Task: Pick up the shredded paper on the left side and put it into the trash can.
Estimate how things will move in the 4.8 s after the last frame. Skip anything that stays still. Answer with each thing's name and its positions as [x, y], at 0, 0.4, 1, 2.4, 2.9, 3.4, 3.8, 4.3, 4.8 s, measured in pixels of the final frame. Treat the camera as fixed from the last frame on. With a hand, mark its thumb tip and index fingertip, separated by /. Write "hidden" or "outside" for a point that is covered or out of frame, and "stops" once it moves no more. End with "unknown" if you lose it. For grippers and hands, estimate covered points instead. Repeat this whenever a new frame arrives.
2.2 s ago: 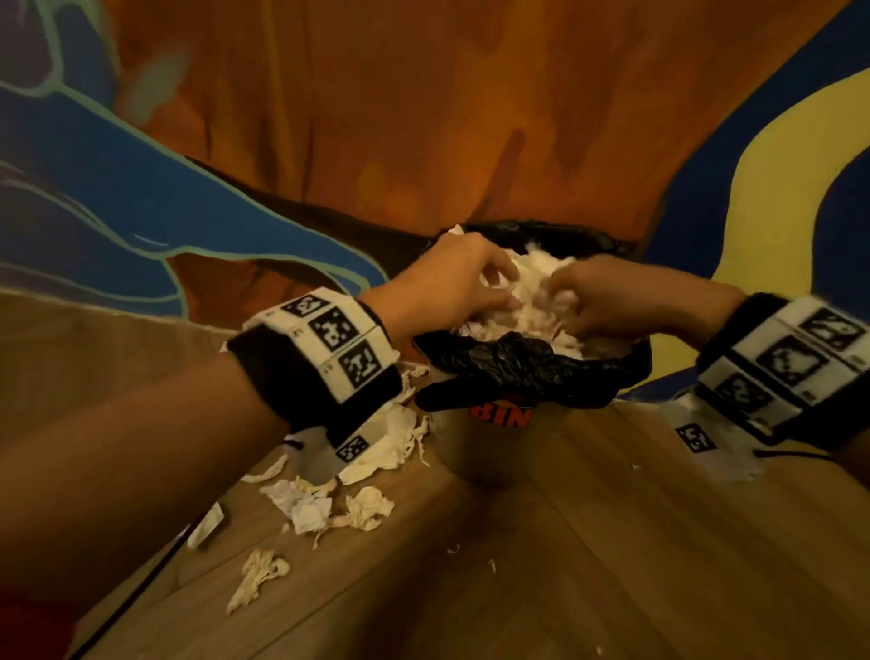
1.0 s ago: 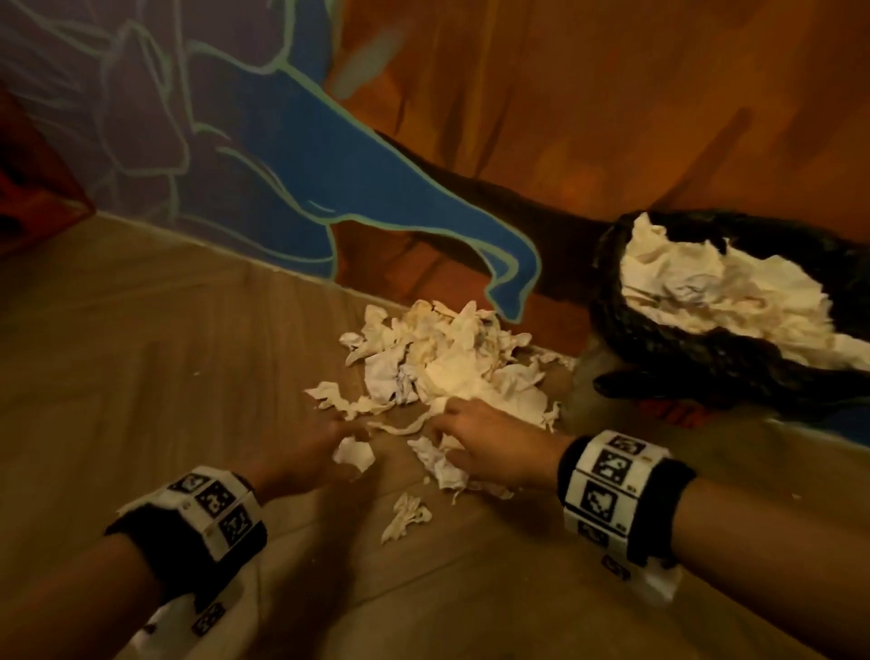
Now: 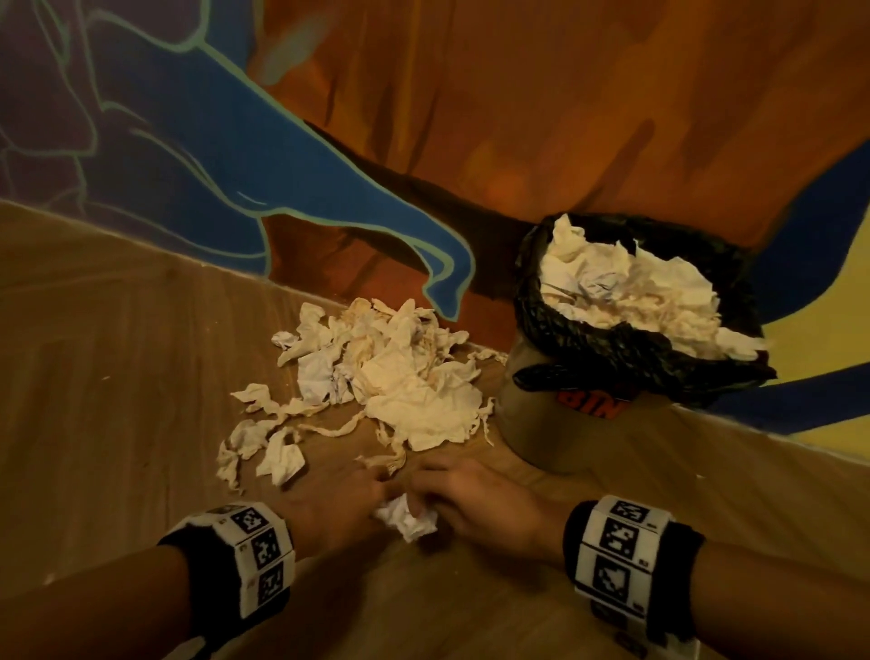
crumpled white paper wad: [406, 517] [451, 408] [618, 301] hidden hidden hidden hidden hidden hidden
small twisted paper scrap: [332, 523] [332, 523] [332, 523] [424, 532] [444, 538] [660, 262] hidden hidden hidden
cream paper shred: [439, 482] [439, 482] [439, 482] [371, 489] [362, 503] [544, 233] [611, 291] hidden hidden
left hand: [397, 518]/[411, 498] [445, 404]/[454, 426] [620, 288]/[635, 284] [392, 481]/[396, 459] [374, 501]/[386, 503] [562, 238]/[531, 222] [576, 286]/[596, 294] [384, 328]/[402, 318] [262, 466]/[249, 412]
right hand: [428, 498]/[407, 503] [504, 387]/[469, 382] [661, 325]/[616, 324] [439, 505]/[428, 499] [456, 516]/[447, 517] [640, 269]/[633, 253] [652, 329]/[632, 328] [553, 232]/[535, 245] [296, 447]/[287, 421]

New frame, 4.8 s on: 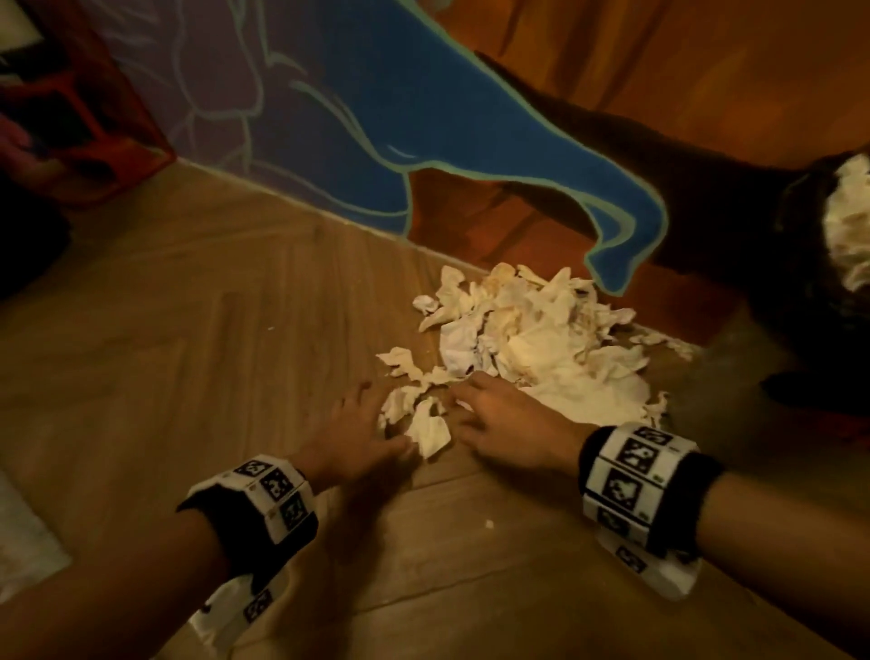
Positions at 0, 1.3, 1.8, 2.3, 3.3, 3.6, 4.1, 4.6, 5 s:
small white paper piece: [428, 427] [507, 474] [579, 492] outside hidden hidden hidden hidden hidden
ragged paper scraps: [400, 403] [426, 412] [493, 370] outside hidden hidden hidden hidden hidden
large cream paper sheet: [598, 397] [598, 397] [598, 397] [598, 397] [598, 397] [598, 397] [598, 400] [549, 393] [651, 211]
left hand: [412, 435]/[397, 377] [438, 393]/[436, 383] [517, 338]/[499, 375] outside [820, 224]/[824, 109] [558, 396]/[561, 329] [590, 467]/[615, 410] [531, 385]/[545, 367] [641, 193]/[646, 164]
right hand: [452, 425]/[440, 394] [499, 485]/[477, 425] [553, 497]/[546, 478] outside outside [626, 333]/[611, 322] [635, 435]/[628, 379] [622, 440]/[600, 446] outside/[846, 212]

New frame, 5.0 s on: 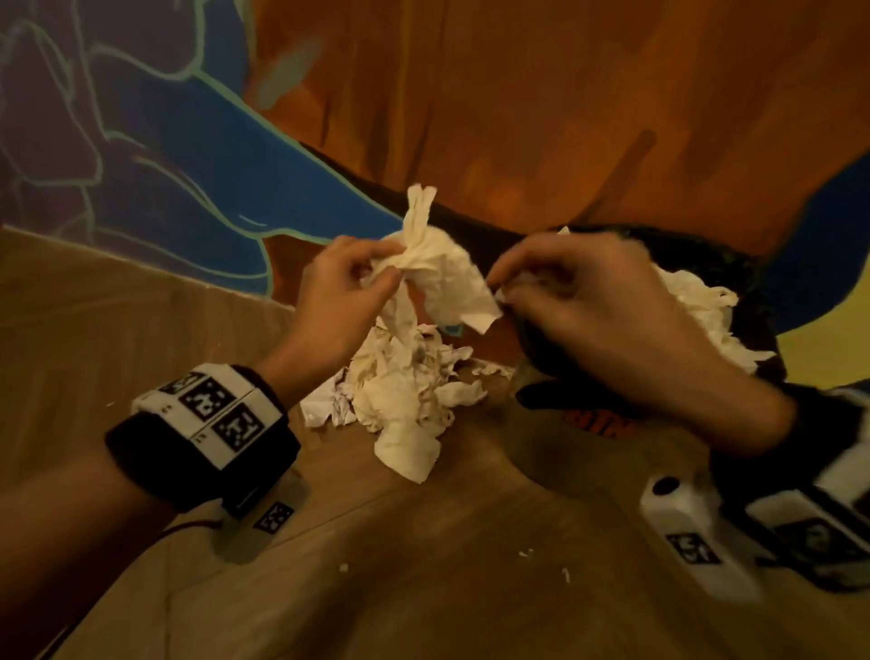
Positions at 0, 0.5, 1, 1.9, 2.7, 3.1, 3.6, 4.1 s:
large cream paper sheet: [442, 269] [623, 272] [643, 271] [643, 271] hidden hidden hidden hidden
bunch of torn paper pieces: [405, 446] [405, 446] [405, 446] [402, 466] [471, 246] [609, 255] [636, 303] [605, 311]
left hand: [404, 260]/[407, 238] [614, 268]/[599, 267] [450, 294]/[459, 295] [393, 484]/[389, 477] [415, 305]/[387, 281] [579, 192]/[526, 172] [602, 303]/[602, 302] [610, 270]/[609, 255]
right hand: [507, 281]/[485, 274] [667, 306]/[668, 305] [485, 292]/[472, 291] [422, 428]/[423, 409] [551, 220]/[529, 239] [681, 266]/[706, 298] [654, 297]/[654, 282] [635, 351]/[624, 359]

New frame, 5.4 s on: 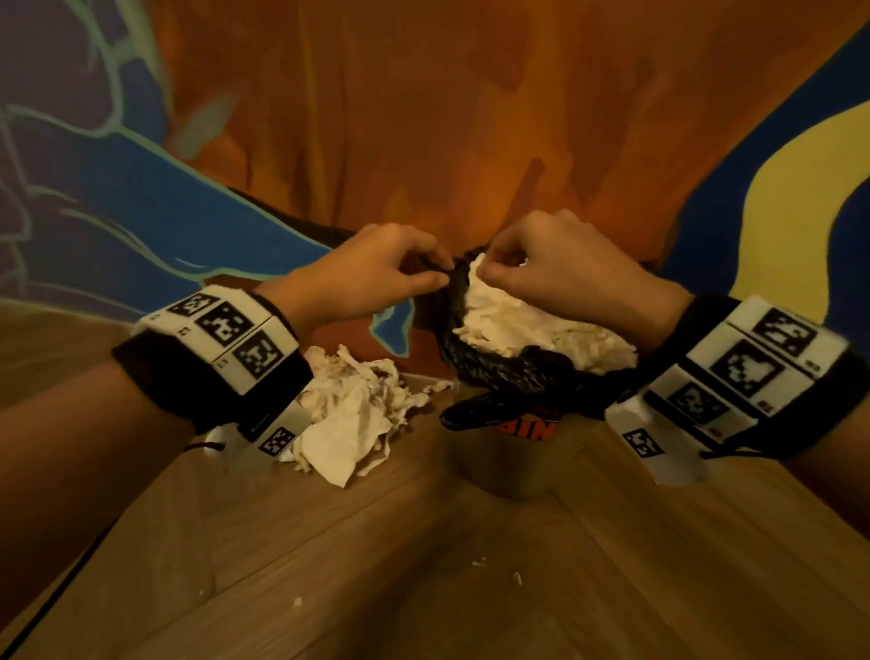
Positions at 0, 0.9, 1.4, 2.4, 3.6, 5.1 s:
crumpled white printed paper: hidden [273, 443] [248, 440] [522, 242] [508, 294] [508, 294]
folded cream paper piece: [337, 442] [334, 448] [326, 469] [349, 489] [349, 489] [321, 420]
left hand: [446, 279]/[454, 268] [296, 457]/[291, 433] [259, 427]/[260, 426] [545, 267]/[535, 263] [284, 444]/[296, 426] [278, 403]/[279, 376]
right hand: [468, 262]/[481, 276] [323, 475]/[319, 447] [322, 423]/[320, 416] [585, 359]/[577, 347] [327, 421]/[322, 419] [338, 442]/[328, 414]

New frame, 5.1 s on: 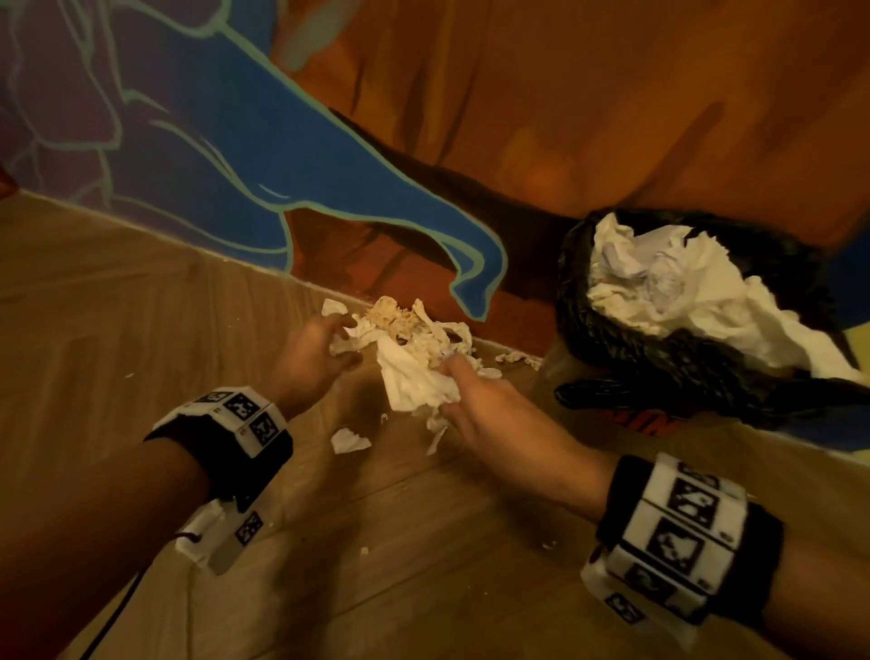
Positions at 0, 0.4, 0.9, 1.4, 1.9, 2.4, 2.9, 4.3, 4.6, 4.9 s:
folded cream paper piece: [412, 377] [605, 250] [702, 284] [678, 277] [678, 277] [678, 277] [678, 277] hidden hidden hidden
tangled clump of paper shreds: [442, 347] [442, 347] [442, 347] [442, 347] [442, 347] [442, 347] [435, 359] [699, 110] [724, 282] [700, 306]
left hand: [359, 351]/[361, 323] [516, 258]/[514, 241] [708, 276]/[689, 262] [672, 245]/[676, 238] [406, 402]/[402, 386] [366, 448]/[373, 436] [409, 372]/[409, 356] [562, 165]/[575, 161] [693, 269]/[688, 293] [668, 333]/[655, 334]
right hand: [438, 404]/[427, 373] [671, 259]/[671, 266] [693, 316]/[767, 362] [717, 297]/[704, 235] [444, 377]/[424, 356] [455, 477]/[452, 444] [457, 387]/[459, 337] [804, 149]/[780, 146] [753, 303]/[767, 336] [706, 354]/[750, 368]

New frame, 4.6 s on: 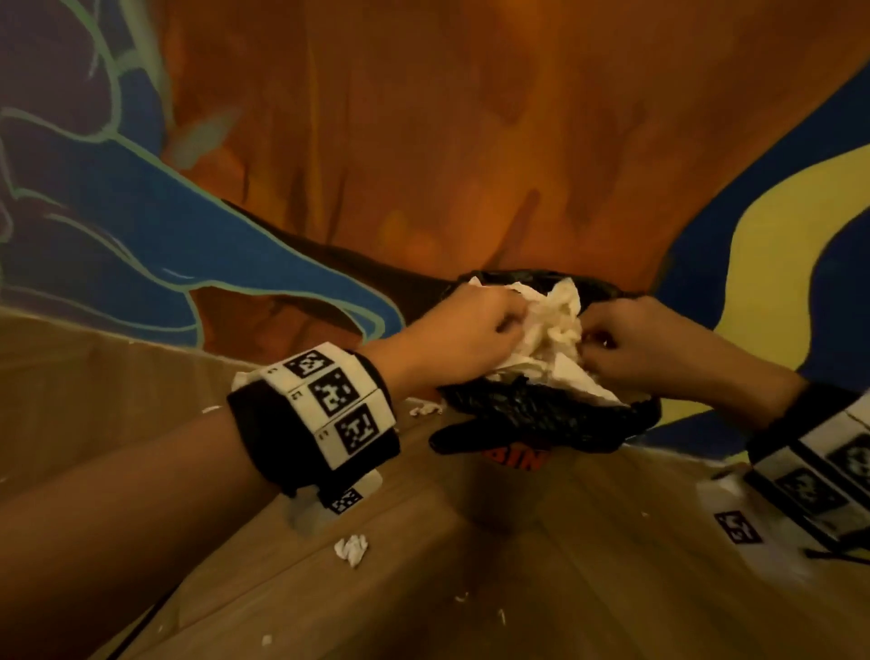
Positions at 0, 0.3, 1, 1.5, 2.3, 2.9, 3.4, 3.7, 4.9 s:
tangled clump of paper shreds: [548, 331] [545, 350] [530, 336] stops
long twisted paper strip: [345, 456] [345, 456] [345, 456] [345, 456] [345, 456] [345, 456] [345, 456] [335, 457] [507, 211]
left hand: [520, 323]/[523, 342] [526, 376]/[522, 377] [427, 325]/[439, 307] [349, 593]/[380, 553] [270, 477]/[282, 477] [301, 502]/[306, 470] [257, 438]/[250, 452] [313, 487]/[303, 474] [394, 200]/[386, 259]
right hand: [574, 345]/[585, 372] [555, 391]/[582, 400] [489, 276]/[483, 284] [334, 444]/[332, 456] [391, 406]/[407, 392] [347, 467]/[350, 467] [355, 419]/[349, 416] [307, 474]/[351, 422] [568, 201]/[564, 198]

